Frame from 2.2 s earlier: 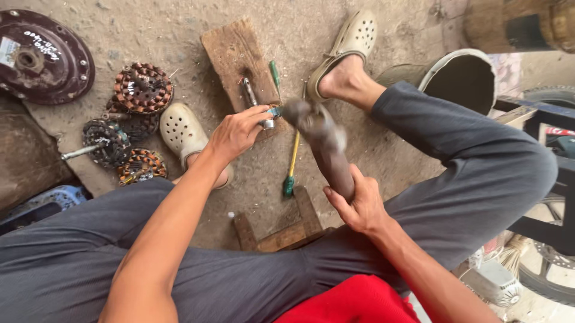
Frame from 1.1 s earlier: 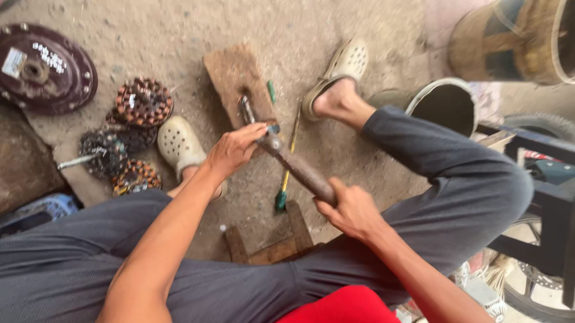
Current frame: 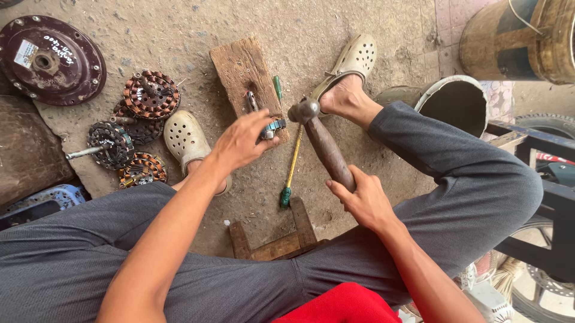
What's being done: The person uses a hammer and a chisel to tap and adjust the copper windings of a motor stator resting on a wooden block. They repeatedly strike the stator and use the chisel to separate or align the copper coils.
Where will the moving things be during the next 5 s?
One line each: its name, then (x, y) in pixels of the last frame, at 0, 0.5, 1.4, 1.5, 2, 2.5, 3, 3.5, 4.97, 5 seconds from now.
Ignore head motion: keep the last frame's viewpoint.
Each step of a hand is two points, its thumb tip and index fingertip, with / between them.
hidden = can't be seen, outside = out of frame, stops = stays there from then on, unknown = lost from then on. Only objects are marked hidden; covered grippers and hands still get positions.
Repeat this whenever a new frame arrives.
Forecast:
ball-peen hammer with wooden handle: (323, 144) (370, 136) (438, 130) (445, 126) (408, 117) (321, 138) (320, 151) (338, 228) stops
chisel with blue handle: (268, 133) (264, 125) (257, 107) (256, 105) (234, 194) (257, 189) (276, 189) (296, 188) (386, 196) (387, 208)
copper-wound stator with blue rim and shaft: (273, 126) (268, 120) (262, 121) (262, 121) (262, 121) (262, 121) (262, 121) (262, 121) (291, 217) (292, 229)
left hand: (280, 140)/(272, 113) (266, 118)/(262, 119) (264, 126)/(245, 121) (275, 112)/(256, 101) (240, 197)/(227, 193) (259, 195)/(249, 201) (259, 202)/(258, 206) (288, 176)/(288, 180) (278, 231)/(273, 215) (281, 243)/(277, 225)
right hand: (329, 183)/(342, 186) (331, 175)/(342, 176) (340, 162)/(344, 168) (343, 159)/(346, 165) (351, 152)/(353, 160) (327, 172)/(336, 176) (333, 183)/(340, 156) (309, 200)/(301, 195) (356, 203)/(364, 193) (356, 214)/(366, 205)

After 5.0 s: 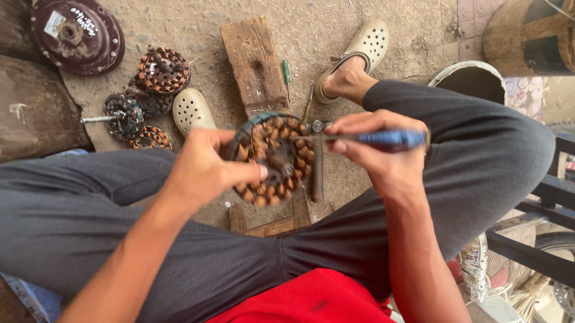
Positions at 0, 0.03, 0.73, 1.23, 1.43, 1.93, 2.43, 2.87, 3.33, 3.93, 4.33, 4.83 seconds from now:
chisel with blue handle: (368, 138) (367, 148) (373, 234) (402, 221) (413, 216) (402, 201) (411, 204) (420, 262) (411, 296) (378, 297) (368, 310) (366, 306)
copper-wound stator with blue rim and shaft: (271, 158) (270, 167) (291, 243) (322, 264) (333, 253) (341, 254) (340, 247) (342, 242) (340, 235) (332, 253) (338, 265) (342, 270)
left hand: (259, 175)/(258, 162) (259, 184)/(259, 170) (284, 260)/(290, 242) (309, 281)/(308, 263) (327, 272)/(327, 261) (336, 269)/(338, 253) (334, 264)/(333, 251) (332, 258)/(331, 247) (329, 261)/(326, 250) (309, 274)/(323, 242) (313, 279)/(325, 240) (332, 297)/(326, 247)
right hand: (337, 146)/(345, 134) (335, 155)/(345, 144) (352, 244)/(353, 219) (373, 246)/(369, 225) (366, 238)/(369, 228) (368, 232)/(361, 221) (371, 230)/(362, 220) (372, 241)/(374, 239) (377, 291)/(382, 266) (408, 317)/(408, 302) (373, 316)/(374, 302) (379, 319)/(375, 306)

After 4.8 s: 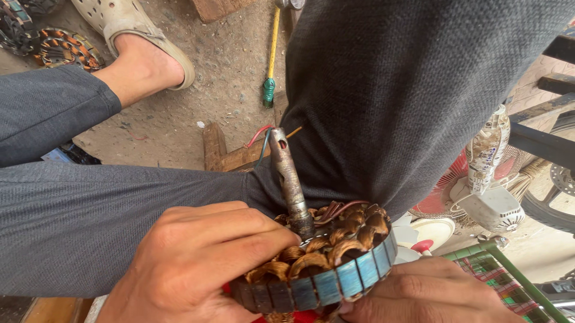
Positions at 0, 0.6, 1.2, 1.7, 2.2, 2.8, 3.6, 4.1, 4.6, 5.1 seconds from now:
chisel with blue handle: (351, 303) (348, 297) (530, 256) (485, 158) (525, 170) (523, 171) (465, 297) (374, 249) (280, 137) (273, 90)
copper-wound stator with blue rim and shaft: (314, 263) (347, 239) (293, 205) hidden outside outside (205, 7) (205, 7) outside outside
left hand: (296, 315)/(289, 235) (303, 255)/(308, 215) (272, 247)/(273, 197) (220, 104)/(225, 77) outside outside (129, 42)/(131, 47) (119, 14)/(113, 5) (208, 24)/outside (211, 23)/outside
right hand: outside/(364, 302) outside (514, 294)/(476, 263) (462, 137)/(466, 125) (518, 152)/(508, 143) (518, 150)/(514, 142) outside/(416, 300) (336, 254)/(324, 230) (271, 145)/(253, 115) (272, 149)/(260, 128)

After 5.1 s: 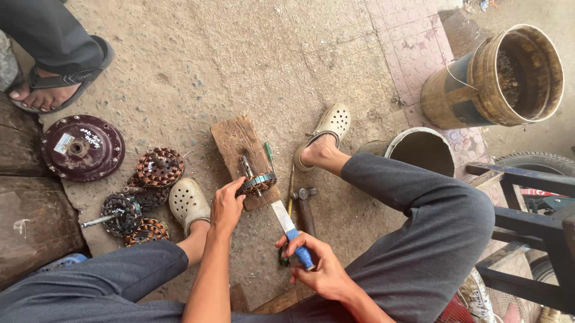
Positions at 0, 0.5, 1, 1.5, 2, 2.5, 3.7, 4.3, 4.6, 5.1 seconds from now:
chisel with blue handle: (293, 235) (293, 239) (294, 216) (265, 192) (262, 191) hidden hidden hidden hidden hidden
copper-wound stator with blue rim and shaft: (257, 183) (254, 191) (253, 189) (250, 187) (251, 187) (243, 190) (237, 191) (234, 186) (236, 190) (242, 187)
right hand: (293, 275)/(287, 259) (297, 266)/(297, 268) (291, 222)/(286, 203) (283, 211)/(270, 194) (276, 206)/(268, 193) (263, 186)/(268, 191) (267, 181)/(267, 182) (257, 177)/(257, 167) (248, 180)/(246, 175) (263, 172)/(261, 173)

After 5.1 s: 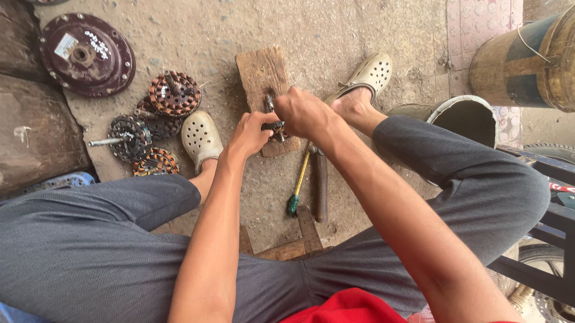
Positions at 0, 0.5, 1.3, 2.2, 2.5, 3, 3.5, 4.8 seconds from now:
ball-peen hammer with wooden handle: (321, 184) (321, 184) (321, 184) (321, 184) (315, 183) (313, 169) (350, 141) (343, 150)
copper-wound stator with blue rim and shaft: (276, 127) (277, 127) (274, 128) (285, 118) (289, 113) (282, 114) (291, 122) (284, 133)
left hand: (268, 132)/(277, 117) (268, 131)/(279, 117) (268, 131)/(275, 118) (283, 122)/(282, 118) (288, 120)/(286, 114) (279, 120)/(277, 117) (287, 127)/(275, 128) (282, 135)/(272, 136)
right hand: (292, 115)/(290, 116) (291, 116)/(287, 117) (288, 118)/(286, 117) (329, 123)/(323, 120) (310, 167)/(318, 166) (305, 169)/(320, 172) (346, 160)/(351, 166) (351, 183)/(358, 176)

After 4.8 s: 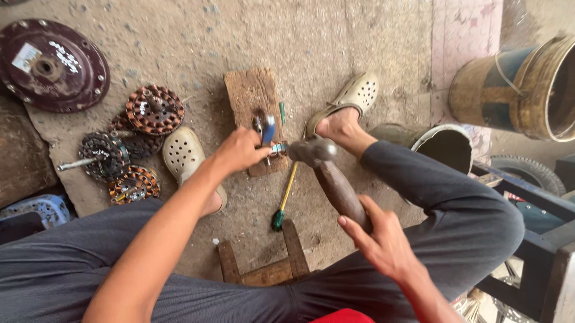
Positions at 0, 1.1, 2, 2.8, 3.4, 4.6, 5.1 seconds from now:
ball-peen hammer with wooden handle: (337, 187) (310, 182) (316, 185) (336, 166) (384, 184) (355, 164) (313, 191)
chisel with blue handle: (268, 131) (262, 152) hidden (273, 157) (260, 144) (275, 151) hidden
copper-wound stator with blue rim and shaft: (273, 149) (261, 153) (266, 152) (270, 153) (272, 156) (272, 151) (266, 152)
left hand: (271, 152)/(260, 151) (265, 154)/(259, 152) (265, 161)/(273, 147) (266, 162)/(276, 149) (264, 160)/(268, 155) (264, 164)/(275, 150) (265, 167)/(278, 150)
right hand: (343, 219)/(349, 209) (324, 212)/(340, 197) (334, 224)/(343, 200) (336, 204)/(349, 191) (377, 227)/(382, 224) (350, 213)/(357, 199) (330, 223)/(343, 211)

